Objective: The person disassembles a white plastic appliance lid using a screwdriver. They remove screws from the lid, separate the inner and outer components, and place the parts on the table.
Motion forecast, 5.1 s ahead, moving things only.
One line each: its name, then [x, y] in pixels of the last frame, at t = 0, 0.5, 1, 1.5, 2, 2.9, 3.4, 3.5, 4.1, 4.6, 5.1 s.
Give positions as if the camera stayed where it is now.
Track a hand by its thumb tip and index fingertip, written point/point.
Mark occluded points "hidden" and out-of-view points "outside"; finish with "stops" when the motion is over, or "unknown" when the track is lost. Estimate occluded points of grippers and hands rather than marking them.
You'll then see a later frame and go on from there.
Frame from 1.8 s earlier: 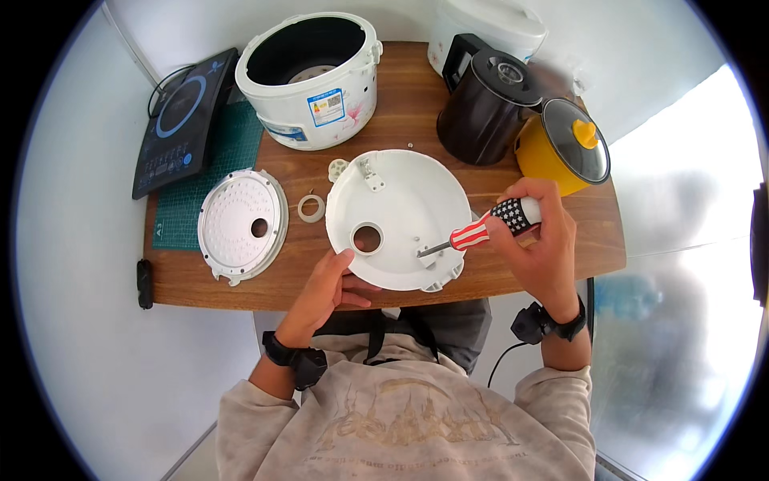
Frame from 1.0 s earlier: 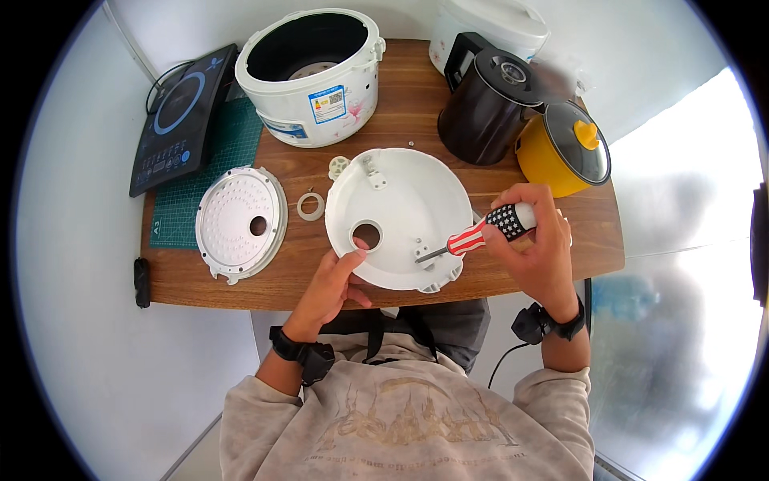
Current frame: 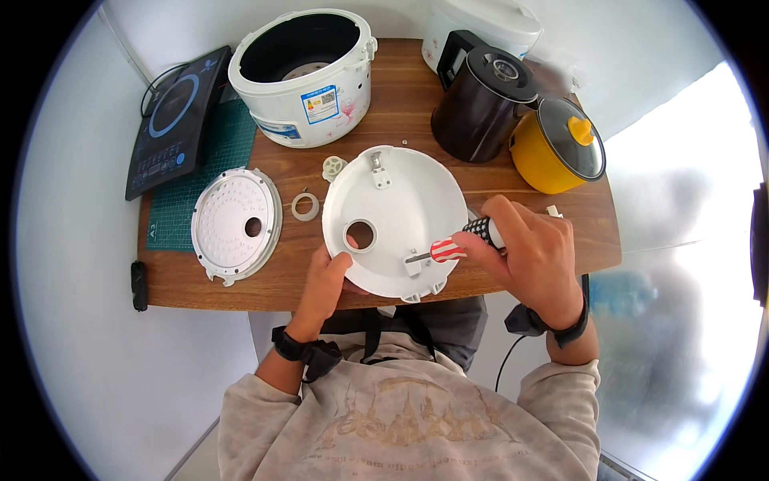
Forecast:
white plastic outer lid: [394, 221] [394, 224] [399, 229] [384, 220] [373, 224] [363, 227] [359, 228] [357, 228] [359, 230] [361, 229] [371, 228]
stars-and-stripes screwdriver: [460, 243] [448, 265] [455, 267] [429, 241] [401, 246] [384, 253] [385, 250] [377, 244] [382, 248] [383, 246] [403, 249]
left hand: [346, 253]/[355, 240] [349, 248]/[358, 240] [354, 247]/[363, 244] [340, 243]/[349, 234] [332, 242]/[344, 238] [322, 249]/[334, 242] [318, 252]/[329, 244] [317, 252]/[329, 244] [320, 252]/[332, 246] [320, 252]/[332, 245] [328, 253]/[340, 245]
right hand: [455, 245]/[489, 218] [445, 279]/[465, 247] [464, 286]/[475, 246] [431, 263]/[445, 214] [413, 265]/[413, 210] [400, 273]/[392, 234] [393, 270]/[400, 220] [383, 273]/[398, 217] [386, 271]/[400, 228] [393, 262]/[399, 216] [425, 262]/[421, 220]

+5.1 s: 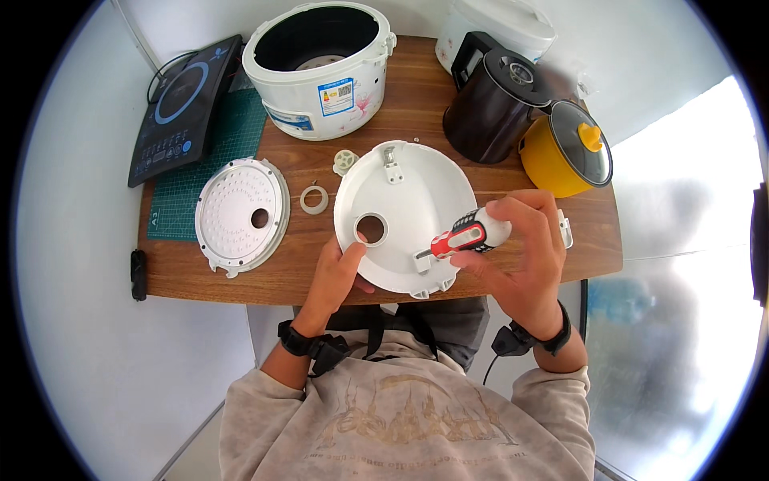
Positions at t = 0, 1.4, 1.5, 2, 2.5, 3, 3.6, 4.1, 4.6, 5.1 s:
stars-and-stripes screwdriver: [464, 234] [463, 234] [461, 238] [457, 240] [485, 237] [522, 200] [529, 200] [567, 185] [634, 192] [630, 208]
small metal screw: hidden hidden hidden hidden [429, 261] [453, 222] [429, 223] [466, 209] hidden hidden
left hand: [361, 242]/[370, 234] [359, 243]/[369, 236] [358, 242]/[368, 236] [358, 242]/[368, 236] [364, 238]/[374, 237] [374, 239]/[376, 233] [391, 237]/[391, 212] [459, 218]/[464, 208] [545, 194]/[533, 191] [525, 175]/[519, 171]
right hand: [481, 250]/[490, 203] [475, 252]/[481, 205] [473, 254]/[478, 206] [474, 255]/[471, 208] [494, 250]/[510, 206] [542, 203]/[560, 167] [569, 195]/[591, 165] [602, 182]/[618, 157] [657, 200]/[674, 181] [655, 212]/[669, 195]

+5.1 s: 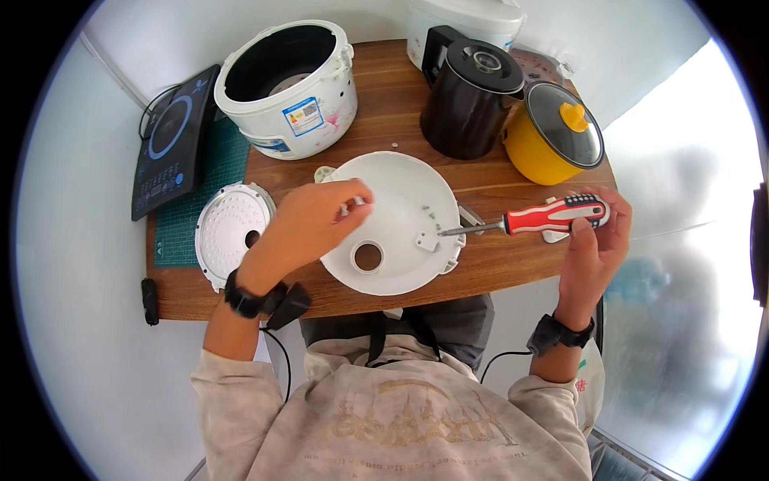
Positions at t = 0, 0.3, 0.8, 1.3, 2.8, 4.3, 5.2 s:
white plastic outer lid: [388, 222] [388, 222] [316, 243] [328, 242] [352, 225] [285, 129] [277, 100]
stars-and-stripes screwdriver: [532, 219] [486, 224] [479, 280] [477, 336] [495, 311] [418, 259] [403, 208]
left hand: [366, 210]/[365, 204] [231, 232]/[233, 228] [245, 245]/[245, 228] [259, 254]/[261, 237] [303, 207]/[305, 199] [225, 176]/[227, 177] [200, 163]/[210, 151]
right hand: [575, 219]/[600, 190] [538, 217]/[563, 180] [528, 268]/[544, 215] [520, 307]/[497, 274] [495, 232]/[492, 236] [378, 169]/[383, 178] [355, 123]/[376, 124]

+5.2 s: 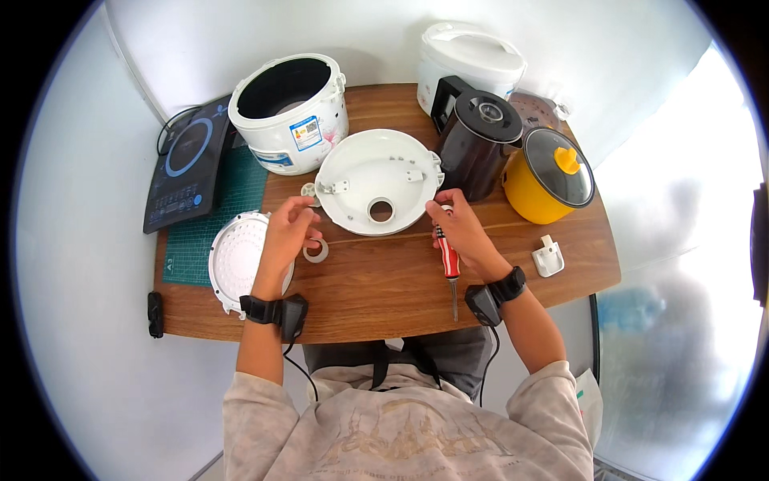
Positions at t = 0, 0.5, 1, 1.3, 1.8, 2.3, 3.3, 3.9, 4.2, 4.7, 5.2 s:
stars-and-stripes screwdriver: [448, 254] [399, 278] [386, 283] [375, 278] [426, 271] stops
white steam valve body: [310, 194] [261, 214] [252, 230] [266, 234] [308, 174] [305, 140] [331, 145] [319, 147] [318, 155] stops
white steam valve cap: [309, 190] [265, 208] [274, 224] [296, 230] [339, 184] [341, 149] [369, 165] [377, 160] [376, 167] [380, 170] [391, 179]
left hand: [309, 210]/[313, 202] [278, 218]/[271, 197] [272, 237]/[266, 216] [285, 236]/[290, 222] [325, 174]/[330, 173] [323, 162]/[323, 142] [341, 159]/[346, 148] [329, 163]/[325, 152] [327, 169]/[323, 162] [333, 170]/[328, 168] [326, 156]/[324, 155]
right hand: [425, 204]/[433, 202] [394, 244]/[401, 229] [373, 250]/[391, 233] [366, 244]/[381, 227] [342, 193]/[346, 166] [323, 150]/[327, 132] [351, 148]/[350, 150] [359, 157]/[359, 144] [358, 162]/[359, 154] [360, 164]/[363, 159] [364, 160]/[367, 157]

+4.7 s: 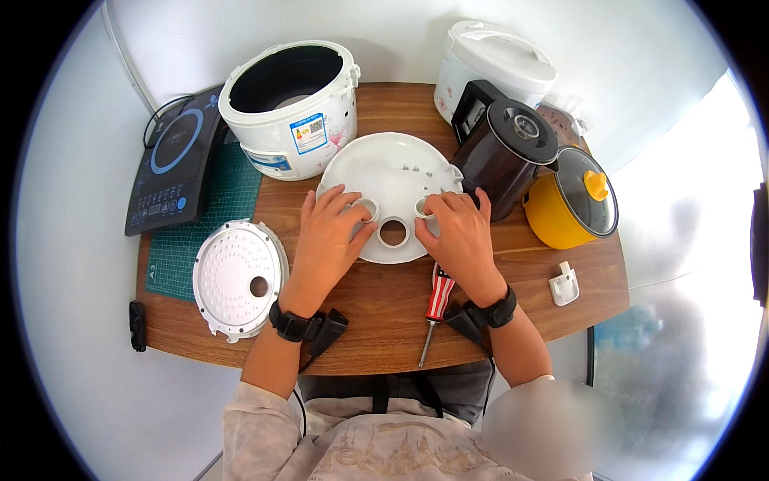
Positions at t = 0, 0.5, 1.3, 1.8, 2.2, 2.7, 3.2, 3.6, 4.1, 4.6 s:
stars-and-stripes screwdriver: [437, 301] [437, 301] [437, 301] [437, 301] outside outside [508, 458] [489, 416] [471, 410] [469, 443]
dimpled metal inner lid: [240, 279] [240, 279] [240, 279] [195, 434] [228, 478] outside [411, 461] [409, 435] [402, 428] [408, 452]
white steam valve body: [365, 210] [364, 232] [362, 248] stops
white steam valve cap: [424, 208] [436, 221] [436, 244] [435, 258] stops
left hand: [370, 227]/[361, 221] [365, 206]/[359, 202] [136, 398]/[123, 381] [153, 437]/[145, 423] outside/[175, 469] outside/[312, 475] [375, 450]/[373, 434] [375, 421]/[370, 404] [369, 413]/[365, 395] [377, 439]/[378, 422]
right hand: [422, 219]/[430, 212] [436, 218]/[443, 214] [340, 448]/[359, 454] outside outside outside/[478, 477] [495, 467]/[501, 452] [474, 425]/[483, 411] [455, 419]/[464, 406] [452, 448]/[476, 430]

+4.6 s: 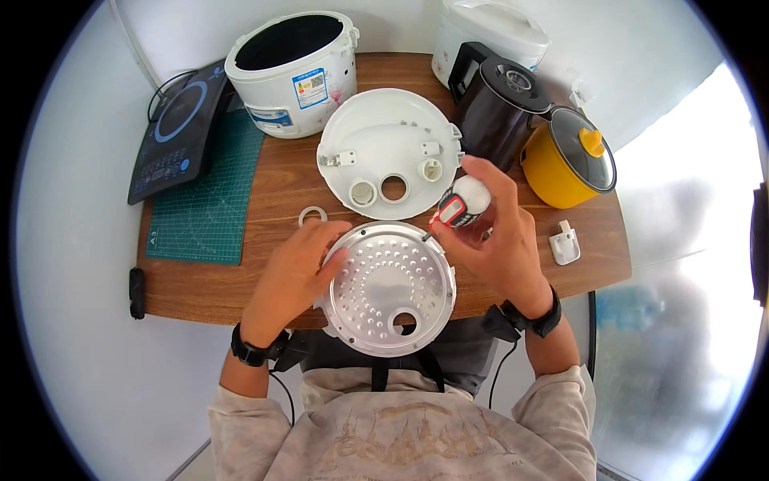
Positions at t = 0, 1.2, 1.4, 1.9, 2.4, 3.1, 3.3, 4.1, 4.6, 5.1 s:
dimpled metal inner lid: [387, 287] [378, 271] [392, 281] [407, 293] [394, 283] hidden hidden hidden [380, 300] [392, 299]
left hand: [347, 261]/[349, 231] [391, 297]/[401, 252] [407, 308]/[415, 264] [426, 325]/[435, 277] [410, 313]/[419, 264] unknown
right hand: [437, 228]/[460, 169] [425, 204]/[439, 168] [450, 222]/[465, 189] [484, 247]/[494, 201] [459, 220]/[467, 171] [464, 224]/[479, 179] [473, 215]/[484, 176] [478, 225]/[487, 178] [447, 237]/[452, 191] [464, 240]/[462, 205]

